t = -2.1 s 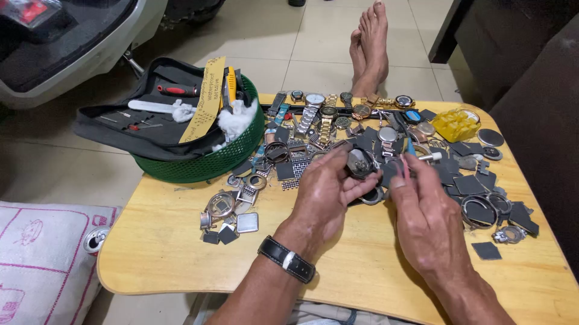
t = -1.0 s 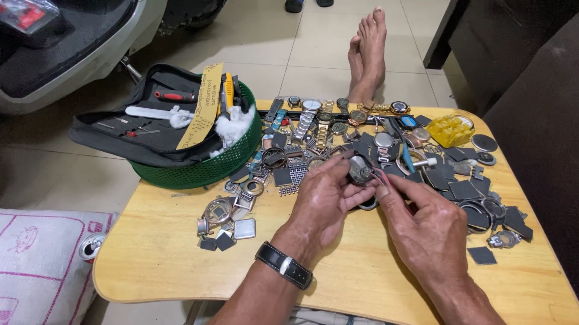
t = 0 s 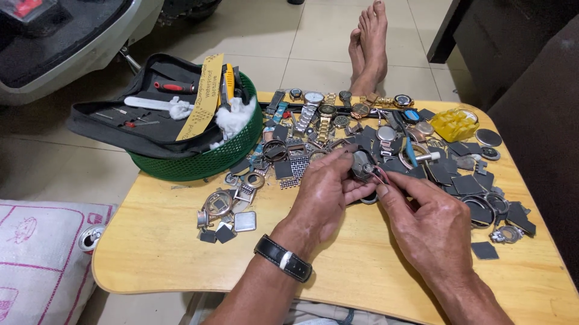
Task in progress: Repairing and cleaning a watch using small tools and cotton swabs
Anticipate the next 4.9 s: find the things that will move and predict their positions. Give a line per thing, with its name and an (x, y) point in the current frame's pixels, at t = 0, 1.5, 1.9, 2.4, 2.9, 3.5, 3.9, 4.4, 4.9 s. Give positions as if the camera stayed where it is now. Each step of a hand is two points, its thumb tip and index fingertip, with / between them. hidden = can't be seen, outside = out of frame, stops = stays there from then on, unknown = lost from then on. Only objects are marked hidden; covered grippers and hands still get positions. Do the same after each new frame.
pink tweezers: (381, 176) (381, 178) (378, 179) (381, 180) (376, 181) (377, 179) (389, 176) (406, 176) (394, 167)
left hand: (351, 159)/(361, 146) (354, 157)/(367, 147) (356, 156)/(373, 162) (368, 170)/(376, 162) (359, 165)/(368, 158) (354, 168)/(359, 149) (356, 171)/(363, 151) (353, 164)/(360, 148) (356, 171)/(366, 148)
right hand: (384, 192)/(387, 176) (385, 192)/(387, 173) (383, 193)/(384, 173) (380, 194)/(380, 170) (380, 194)/(377, 174) (381, 194)/(381, 173) (386, 189)/(392, 175) (392, 186)/(397, 179) (373, 174)/(382, 169)

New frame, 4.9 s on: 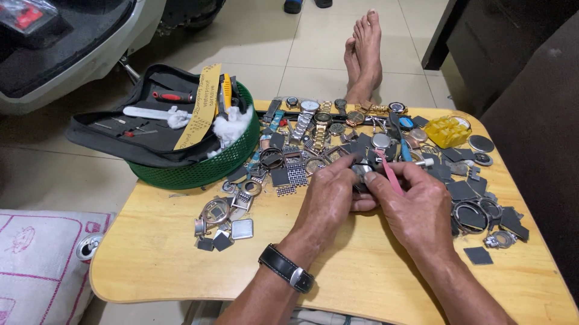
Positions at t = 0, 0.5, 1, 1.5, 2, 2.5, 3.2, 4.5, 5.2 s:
dark watch case: (361, 174) (365, 174) (364, 177) (355, 173) (339, 169) (339, 169) (339, 167) (347, 169) (347, 168)
pink tweezers: (389, 173) (388, 170) (384, 172) (414, 164) (400, 162) (385, 167) (396, 165) (383, 167) (390, 169)
white plastic watch spacer: hidden hidden hidden (359, 173) (364, 176) (363, 174) (377, 164) (351, 170) (349, 168)
left hand: (351, 178)/(361, 155) (356, 180)/(366, 154) (353, 182)/(364, 160) (344, 181)/(344, 154) (332, 176)/(323, 150) (331, 176)/(321, 152) (331, 176)/(323, 150) (337, 177)/(337, 151) (339, 172)/(335, 151)
right hand: (368, 180)/(377, 175) (370, 180)/(375, 174) (367, 179)/(373, 174) (392, 163)/(387, 168) (387, 173)/(393, 170) (370, 179)/(382, 173) (380, 165)/(390, 152) (366, 169)/(367, 160) (370, 176)/(368, 161)

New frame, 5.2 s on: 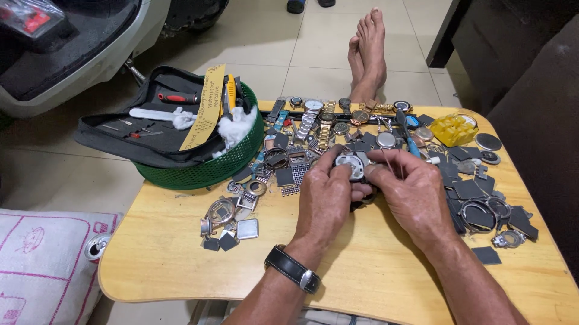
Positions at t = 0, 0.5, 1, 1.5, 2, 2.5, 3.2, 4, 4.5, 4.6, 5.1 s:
dark watch case: (350, 166) (351, 165) (358, 169) (337, 163) (338, 161) (342, 175) (344, 173) (345, 165) (344, 160) (343, 161) (345, 165)
pink tweezers: (394, 166) (392, 171) (382, 175) (396, 171) (374, 163) (360, 185) (366, 177) (360, 167) stops
white plastic watch spacer: (352, 166) (351, 164) (361, 170) (369, 172) (353, 184) stops
left hand: (342, 170)/(338, 149) (340, 167)/(339, 148) (359, 169)/(360, 153) (329, 166)/(322, 145) (328, 164)/(327, 140) (333, 175)/(341, 157) (335, 172)/(339, 155) (338, 167)/(344, 144) (334, 164)/(338, 142) (335, 163)/(339, 142) (339, 164)/(344, 146)
right hand: (373, 173)/(371, 158) (373, 179)/(381, 146) (357, 188)/(364, 160) (369, 189)/(380, 168) (381, 166)/(367, 161) (367, 196)/(363, 187) (376, 188)/(373, 178) (370, 174)/(368, 166) (368, 176)/(370, 166) (366, 176)/(369, 167) (373, 176)/(371, 167)

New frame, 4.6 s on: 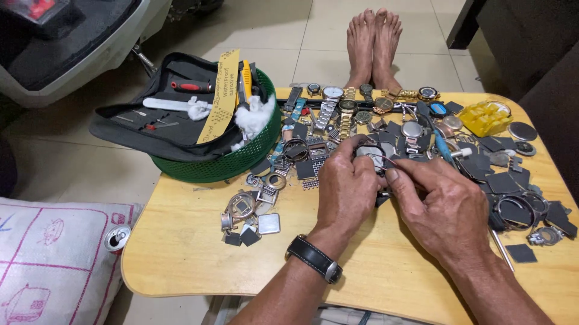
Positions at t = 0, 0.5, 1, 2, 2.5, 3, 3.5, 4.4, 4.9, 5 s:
pink tweezers: (392, 163) (392, 163) (388, 163) (389, 161) (384, 162) (383, 162) (393, 167) (401, 177) (436, 176) (439, 164)
white plastic watch spacer: (391, 191) (391, 191) (391, 191) (391, 191) (391, 191) (391, 191) (391, 191) (391, 191) (405, 178) (407, 167)
left hand: (362, 162)/(365, 138) (366, 163)/(370, 142) (361, 158)/(361, 140) (364, 156)/(361, 141) (359, 155)/(354, 139) stops
right hand: (396, 176)/(399, 165) (403, 175)/(400, 166) (394, 176)/(394, 165) (398, 173)/(400, 163) (393, 174)/(391, 164) (394, 173)/(393, 168) (401, 170)/(401, 162) (398, 188)/(402, 175) (412, 179)/(418, 166) (414, 171)/(420, 157)

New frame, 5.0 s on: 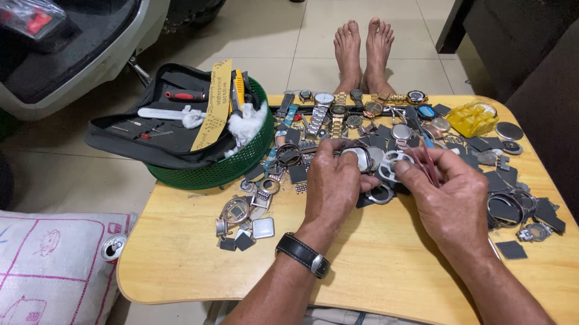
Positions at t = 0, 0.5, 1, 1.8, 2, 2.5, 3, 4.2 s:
dark watch case: (356, 159) (368, 162) (365, 162) (368, 163) (367, 163) (366, 162) (367, 160) (357, 156)
pink tweezers: (427, 164) (400, 155) (396, 154) (395, 148) (397, 146) (397, 148) (404, 146) (390, 177)
white plastic watch spacer: (393, 166) (369, 161) (368, 162) (368, 163) (366, 162) (365, 161) (368, 158) (358, 156)
left hand: (348, 159)/(346, 143) (349, 136)/(360, 151) (352, 148)/(359, 150) (351, 154)/(359, 145) (359, 159)/(363, 145) (359, 162)/(354, 142) (358, 164)/(357, 145) (347, 155)/(349, 145)
right hand: (404, 171)/(409, 158) (374, 161)/(377, 154) (368, 158)/(377, 148) (373, 156)/(379, 149) (376, 154)/(388, 144) (376, 157)/(376, 150) (379, 153)/(379, 149) (387, 181)/(394, 163)

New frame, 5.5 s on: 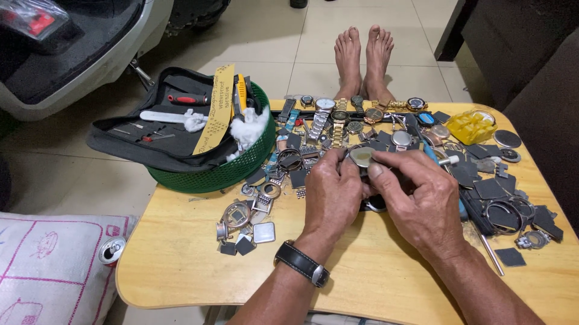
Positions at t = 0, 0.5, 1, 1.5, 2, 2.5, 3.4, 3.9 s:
silver watch case back: (363, 156) (369, 157) (365, 161) (367, 163) (370, 167) (368, 165) (363, 162) (365, 161)
left hand: (351, 164)/(353, 154) (359, 162)/(364, 155) (351, 161)/(356, 153) (357, 162)/(360, 152) (360, 164)/(361, 155) (365, 169)/(365, 154) (357, 163)/(358, 153) (353, 158)/(365, 146)
right hand: (377, 172)/(375, 156) (382, 165)/(380, 151) (376, 169)/(376, 148) (383, 162)/(378, 146) (383, 158)/(379, 151) (382, 156)/(370, 156) (373, 162)/(368, 149) (395, 160)/(384, 142)

